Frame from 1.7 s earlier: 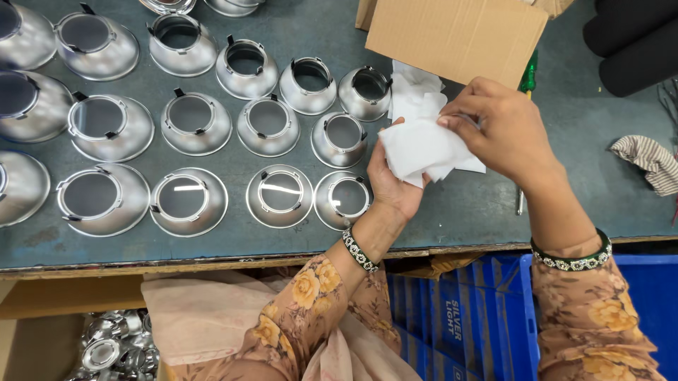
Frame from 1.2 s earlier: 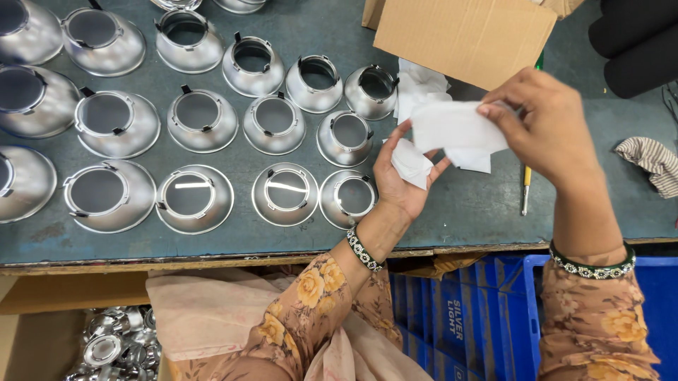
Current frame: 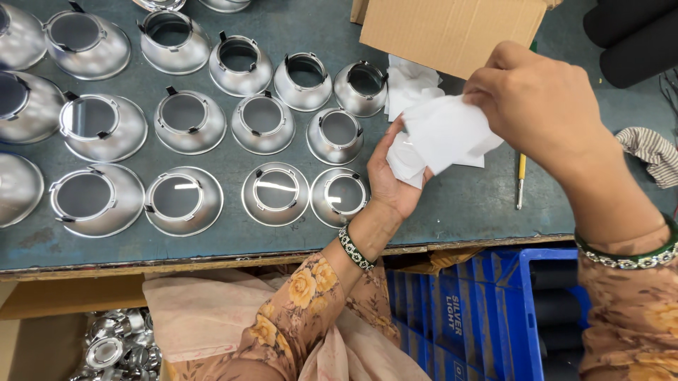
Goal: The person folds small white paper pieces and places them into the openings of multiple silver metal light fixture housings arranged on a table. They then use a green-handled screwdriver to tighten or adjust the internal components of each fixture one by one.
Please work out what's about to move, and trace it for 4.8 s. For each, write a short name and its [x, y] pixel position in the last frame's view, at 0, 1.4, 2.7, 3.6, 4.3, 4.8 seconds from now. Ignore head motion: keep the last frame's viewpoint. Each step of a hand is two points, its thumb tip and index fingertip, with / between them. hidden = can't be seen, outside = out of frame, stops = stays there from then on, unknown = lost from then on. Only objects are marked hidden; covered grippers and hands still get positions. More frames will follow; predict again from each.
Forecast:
bunch of white tissue paper pieces: [449, 130] [433, 132] [431, 129] [426, 120] [444, 126] [454, 127]
left hand: [391, 128]/[408, 109] [402, 127]/[398, 112] [401, 129]/[396, 113] [414, 130]/[409, 117] [382, 122]/[417, 112] [390, 123]/[416, 107]
right hand: [471, 96]/[472, 90] [454, 103]/[455, 102] [454, 114]/[455, 109] [431, 118]/[439, 108] [459, 107]/[465, 99] [470, 103]/[479, 100]

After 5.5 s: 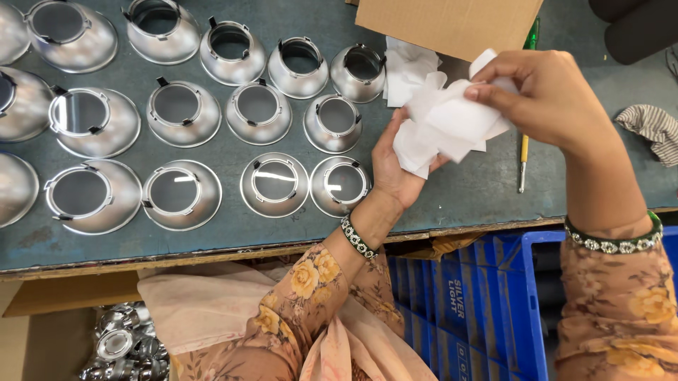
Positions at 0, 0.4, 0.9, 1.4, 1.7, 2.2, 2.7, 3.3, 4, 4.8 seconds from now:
bunch of white tissue paper pieces: [461, 114] [466, 110] [530, 68] [459, 105] [445, 120] [428, 126] [427, 136] [483, 162] [457, 174] [479, 148]
stack of frosted glass discs with paper separators: [414, 149] [416, 151] [420, 142] [425, 153] [416, 163] [450, 193] [465, 210] [426, 155] [428, 144] [417, 147]
left hand: [393, 113]/[418, 102] [402, 112]/[427, 99] [409, 115]/[417, 103] [420, 126]/[425, 119] [411, 125]/[423, 121] [470, 175]/[478, 173] [491, 207]/[492, 207] [415, 124]/[439, 110] [408, 118]/[421, 115] [405, 117]/[422, 107]
right hand: [468, 92]/[474, 82] [479, 84]/[479, 81] [566, 50]/[574, 49] [443, 91]/[441, 85] [378, 119]/[375, 113] [397, 138]/[393, 110] [399, 154]/[399, 115] [463, 142]/[483, 134] [432, 169]/[449, 156] [483, 121]/[492, 127]

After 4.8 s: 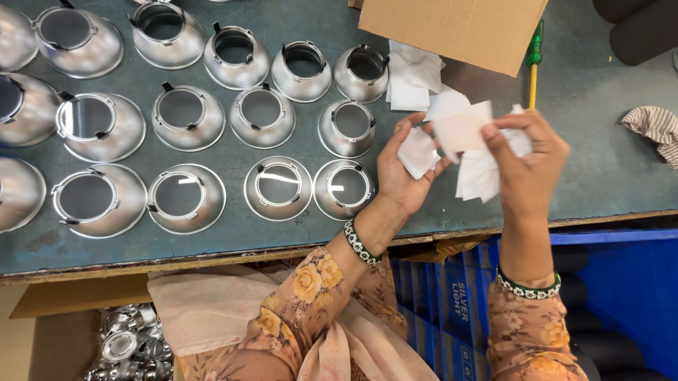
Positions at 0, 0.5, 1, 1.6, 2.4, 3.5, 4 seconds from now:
bunch of white tissue paper pieces: [480, 153] [461, 152] [472, 161] [471, 160] [473, 160] [472, 196] [464, 186]
stack of frosted glass discs with paper separators: [417, 152] [424, 152] [427, 160] [426, 162] [436, 168] [427, 153] [432, 150]
left hand: [405, 122]/[422, 112] [442, 136]/[434, 121] [435, 132]/[442, 124] [435, 130]/[441, 124] [454, 146]/[460, 142] [408, 121]/[435, 119] [406, 122]/[431, 118]
right hand: [483, 126]/[493, 132] [466, 124]/[476, 128] [505, 123]/[494, 121] [505, 138]/[482, 101] [529, 114]/[519, 122] [442, 183]/[456, 170] [450, 163]/[457, 160]

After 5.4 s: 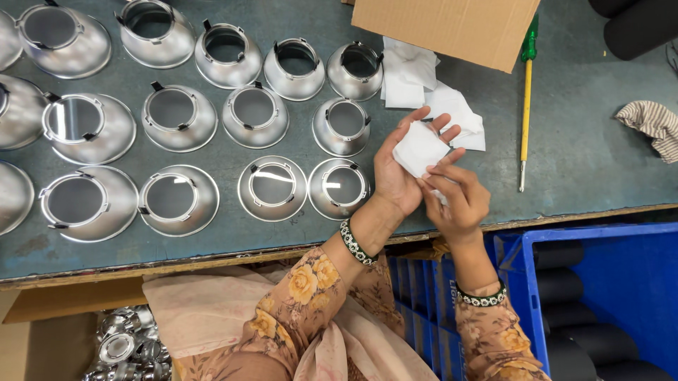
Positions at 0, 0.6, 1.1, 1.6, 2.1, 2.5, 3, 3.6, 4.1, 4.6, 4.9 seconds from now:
bunch of white tissue paper pieces: [441, 197] [447, 188] [441, 191] [455, 185] [447, 181] [448, 185] [442, 179] [468, 153] [471, 153] [471, 160] [463, 157]
stack of frosted glass discs with paper separators: [420, 149] [422, 154] [421, 150] [425, 146] [424, 148] [420, 149] [421, 145] [419, 157] [427, 163] stops
left hand: [402, 124]/[427, 108] [411, 125]/[417, 114] [403, 119]/[410, 114] [411, 122]/[414, 116] [412, 123]/[413, 113] [418, 125]/[417, 115] [419, 127]/[417, 119] [416, 126]/[425, 118] [441, 136]/[443, 132] [448, 142]/[449, 139] [435, 135]/[448, 128]
right hand: [419, 176]/[432, 177] [438, 160]/[449, 152] [431, 165]/[434, 159] [457, 140]/[457, 143] [441, 142]/[447, 136] [432, 148]/[430, 131] [440, 136]/[444, 137] [499, 121]/[499, 124] [485, 116]/[484, 120] [483, 128]/[463, 123] [484, 126]/[466, 138]

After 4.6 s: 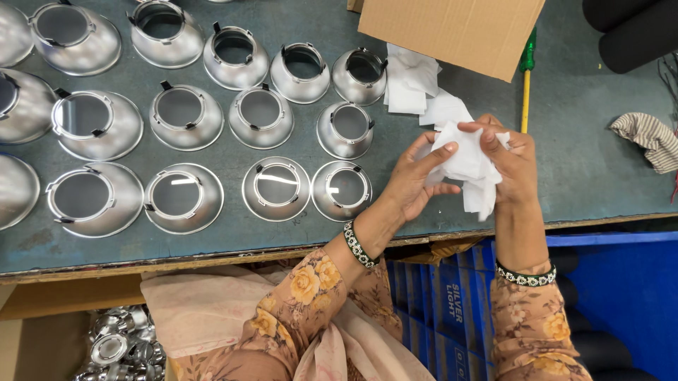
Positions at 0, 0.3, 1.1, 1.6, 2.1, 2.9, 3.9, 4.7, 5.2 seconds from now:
bunch of white tissue paper pieces: [472, 164] [465, 161] [472, 153] [466, 167] [479, 151] [479, 155] [494, 142] [549, 163] [479, 195]
left hand: [451, 146]/[452, 143] [438, 139]/[450, 132] [449, 144]/[453, 138] [441, 137]/[448, 134] [449, 145]/[459, 138] [459, 152]/[465, 137] [448, 147]/[452, 124] [446, 149]/[452, 127] [444, 149]/[452, 133]
right hand: [486, 133]/[466, 127] [487, 131]/[468, 142] [515, 121]/[473, 115] [477, 142]/[464, 134] [510, 116]/[501, 130] [507, 122]/[498, 122] [536, 101]/[521, 103] [609, 117]/[584, 108] [482, 143]/[491, 119]

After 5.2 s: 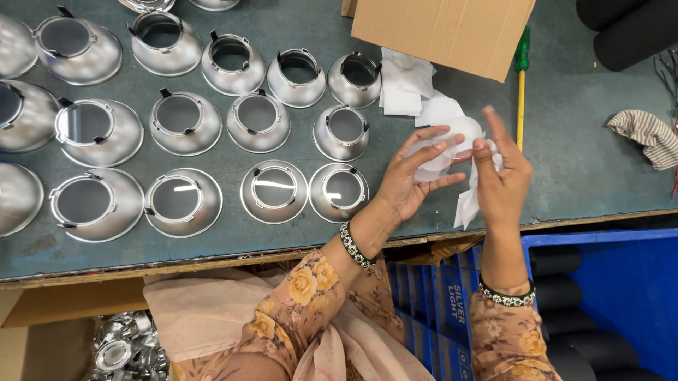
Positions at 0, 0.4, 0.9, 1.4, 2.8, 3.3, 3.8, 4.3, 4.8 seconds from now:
bunch of white tissue paper pieces: [474, 190] [539, 203] [509, 244] [420, 255] hidden hidden hidden hidden hidden
stack of frosted glass discs with paper separators: [429, 160] [420, 159] [414, 160] [414, 160] [420, 161] [417, 162] [419, 164] [416, 162] [410, 153]
left hand: [438, 146]/[446, 129] [422, 136]/[430, 118] [413, 134]/[420, 134] [412, 134]/[419, 135] [425, 135]/[429, 138] [422, 136]/[424, 139] [424, 138]/[426, 140] [418, 134]/[424, 136] [411, 132]/[412, 122]
right hand: [474, 138]/[483, 114] [604, 189]/[584, 168] [524, 245]/[549, 251] [416, 232]/[415, 230] [424, 192]/[426, 186] [427, 210]/[428, 202] [427, 220]/[429, 211] [418, 224]/[418, 210] [428, 239]/[451, 223]

